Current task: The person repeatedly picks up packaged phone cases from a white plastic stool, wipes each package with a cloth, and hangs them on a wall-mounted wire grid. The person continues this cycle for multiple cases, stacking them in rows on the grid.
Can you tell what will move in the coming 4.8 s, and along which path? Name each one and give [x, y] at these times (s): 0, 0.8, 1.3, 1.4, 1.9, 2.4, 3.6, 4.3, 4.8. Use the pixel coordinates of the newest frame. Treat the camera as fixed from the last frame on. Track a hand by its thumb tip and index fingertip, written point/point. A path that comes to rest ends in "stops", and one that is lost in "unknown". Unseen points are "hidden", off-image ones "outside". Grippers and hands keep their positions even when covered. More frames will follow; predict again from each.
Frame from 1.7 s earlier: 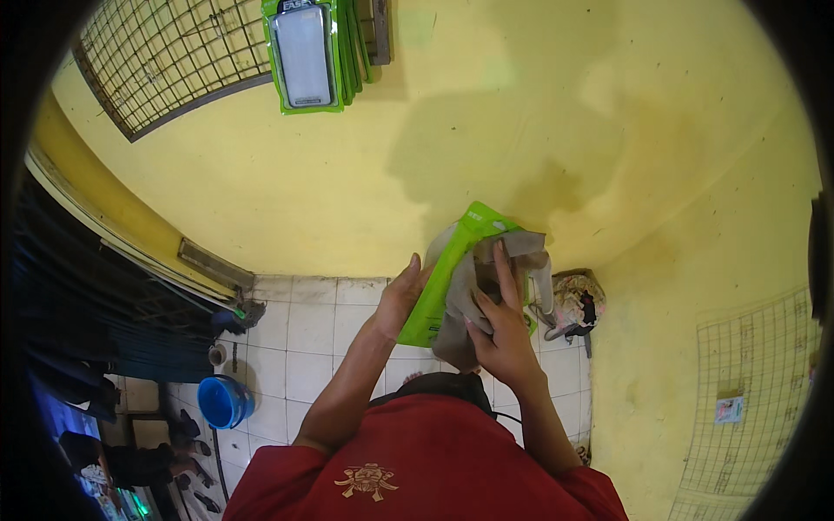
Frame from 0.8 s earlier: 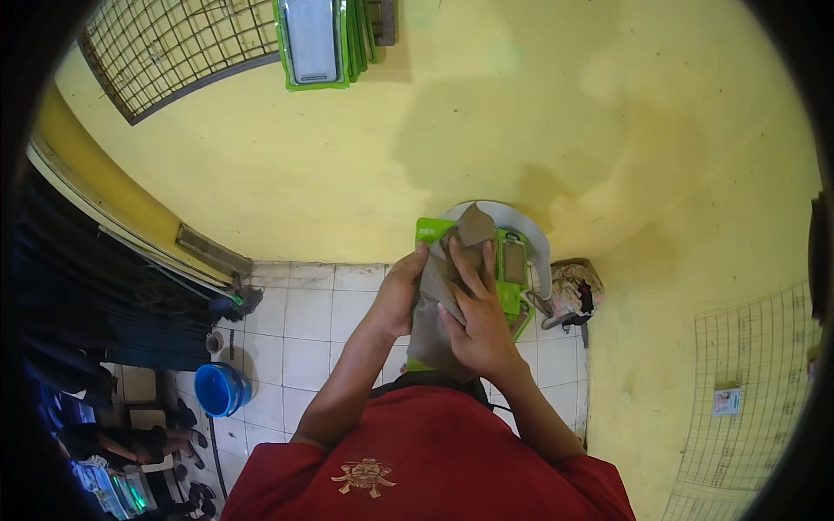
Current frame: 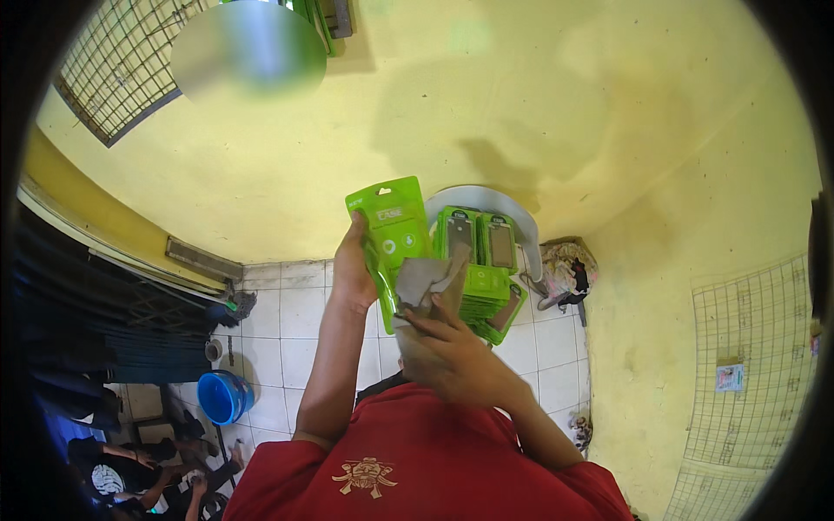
gray-brown wiping cloth: [427, 297] [567, 220] [515, 228] [516, 223] [519, 219] [523, 225] stops
green package with red-edged phone case: [395, 253] [465, 291] [505, 283] [499, 282] [455, 274] [403, 274] [268, 35] [263, 49] [263, 49]
left hand: [356, 214]/[387, 205] [437, 265]/[471, 253] [476, 248]/[498, 250] [474, 248]/[493, 253] [424, 252]/[427, 249] [383, 247]/[386, 248] [255, 59]/[258, 50] [280, 146]/[276, 138] [394, 264]/[393, 256]
right hand: [424, 369]/[406, 342] [571, 208]/[576, 199] [509, 246]/[516, 221] [508, 249]/[513, 222] [510, 237]/[513, 223] [425, 277]/[426, 280] [315, 25]/[318, 41] [362, 128]/[366, 134] [472, 261]/[465, 266]

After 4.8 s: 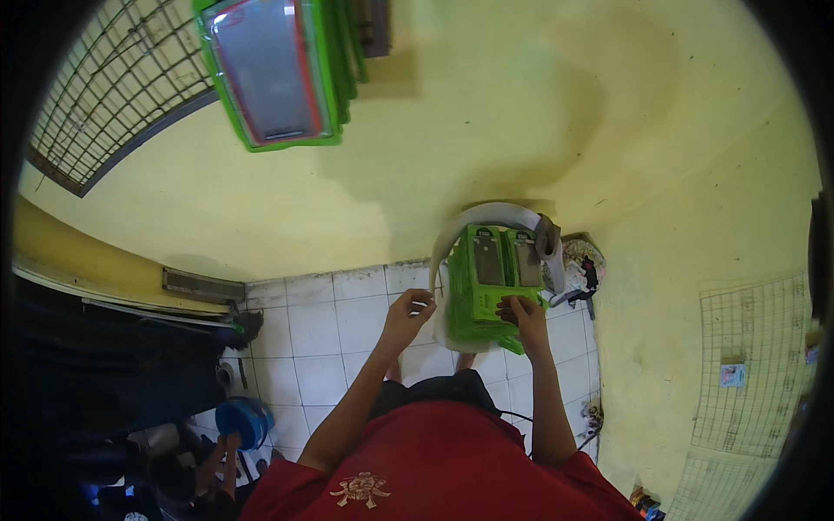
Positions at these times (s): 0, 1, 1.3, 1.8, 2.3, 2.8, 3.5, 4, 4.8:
gray-brown wiping cloth: [549, 240] [549, 240] [549, 240] [549, 240] [549, 240] [549, 240] [578, 229] [716, 320] [417, 390]
green package with mint phone case: [494, 303] [494, 303] [494, 303] [499, 311] [493, 314] [495, 290] [471, 302] [495, 289] [419, 375]
left hand: [432, 306]/[429, 296] [511, 278]/[500, 264] [512, 277]/[501, 259] [508, 310]/[505, 276] [499, 333]/[507, 305] [497, 301]/[492, 292] [481, 305]/[476, 301] [496, 300]/[497, 293] [390, 406]/[405, 377]
right hand: [512, 297]/[503, 299] [528, 279]/[531, 272] [526, 280]/[529, 271] [527, 305]/[535, 297] [525, 317]/[528, 316] [542, 267]/[538, 266] [587, 233]/[588, 225] [741, 297]/[745, 280] [402, 431]/[396, 408]

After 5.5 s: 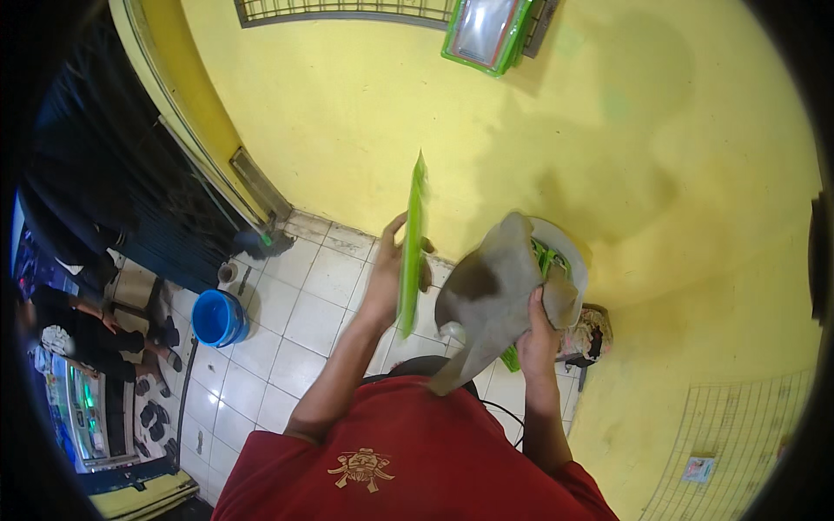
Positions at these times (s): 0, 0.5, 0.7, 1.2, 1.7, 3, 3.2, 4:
gray-brown wiping cloth: [495, 293] [467, 288] [442, 314] [458, 333] [519, 317] [578, 278] [570, 277] [571, 277]
green package with mint phone case: [413, 247] [425, 270] [423, 277] [434, 291] [467, 282] [484, 286] [488, 287] [515, 289]
left hand: [411, 246]/[416, 225] [411, 270]/[449, 266] [387, 253]/[433, 249] [399, 253]/[438, 255] [434, 270]/[472, 271] [482, 293]/[467, 283] [486, 294]/[471, 285] [508, 292]/[501, 285]
right hand: [519, 296]/[508, 287] [428, 328]/[433, 309] [410, 361]/[414, 345] [424, 370]/[427, 355] [483, 339]/[501, 320] [576, 286]/[578, 295] [568, 292]/[569, 304] [533, 309]/[536, 313]

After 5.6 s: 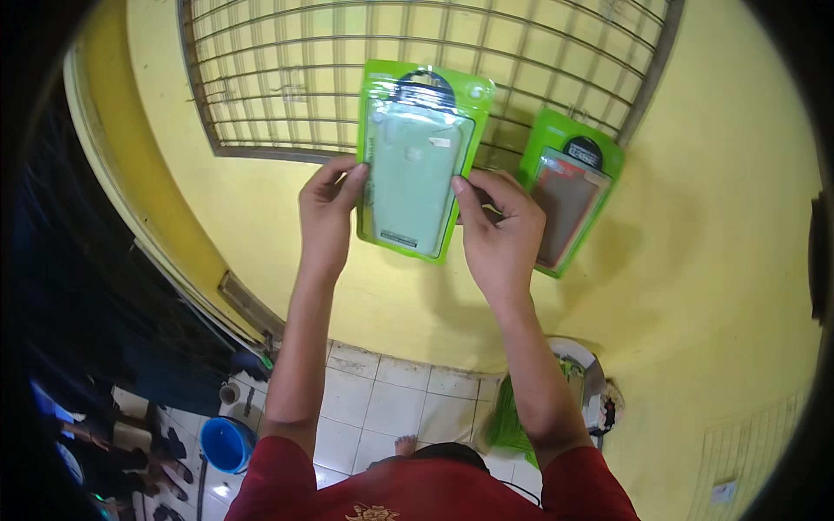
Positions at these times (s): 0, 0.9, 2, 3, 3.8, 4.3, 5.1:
green package with mint phone case: [417, 162] [421, 150] [427, 132] [427, 132] hidden hidden hidden
left hand: [370, 171]/[378, 166] [378, 157]/[381, 151] [410, 228]/[404, 211] [542, 395]/[543, 391] [551, 398]/[545, 387] [552, 393]/[542, 382] [558, 396]/[549, 388]
right hand: [467, 191]/[468, 185] [458, 168]/[460, 162] [450, 223]/[467, 203] [599, 422]/[594, 417] [563, 401]/[567, 400] [572, 400]/[574, 396] [598, 377]/[598, 375]

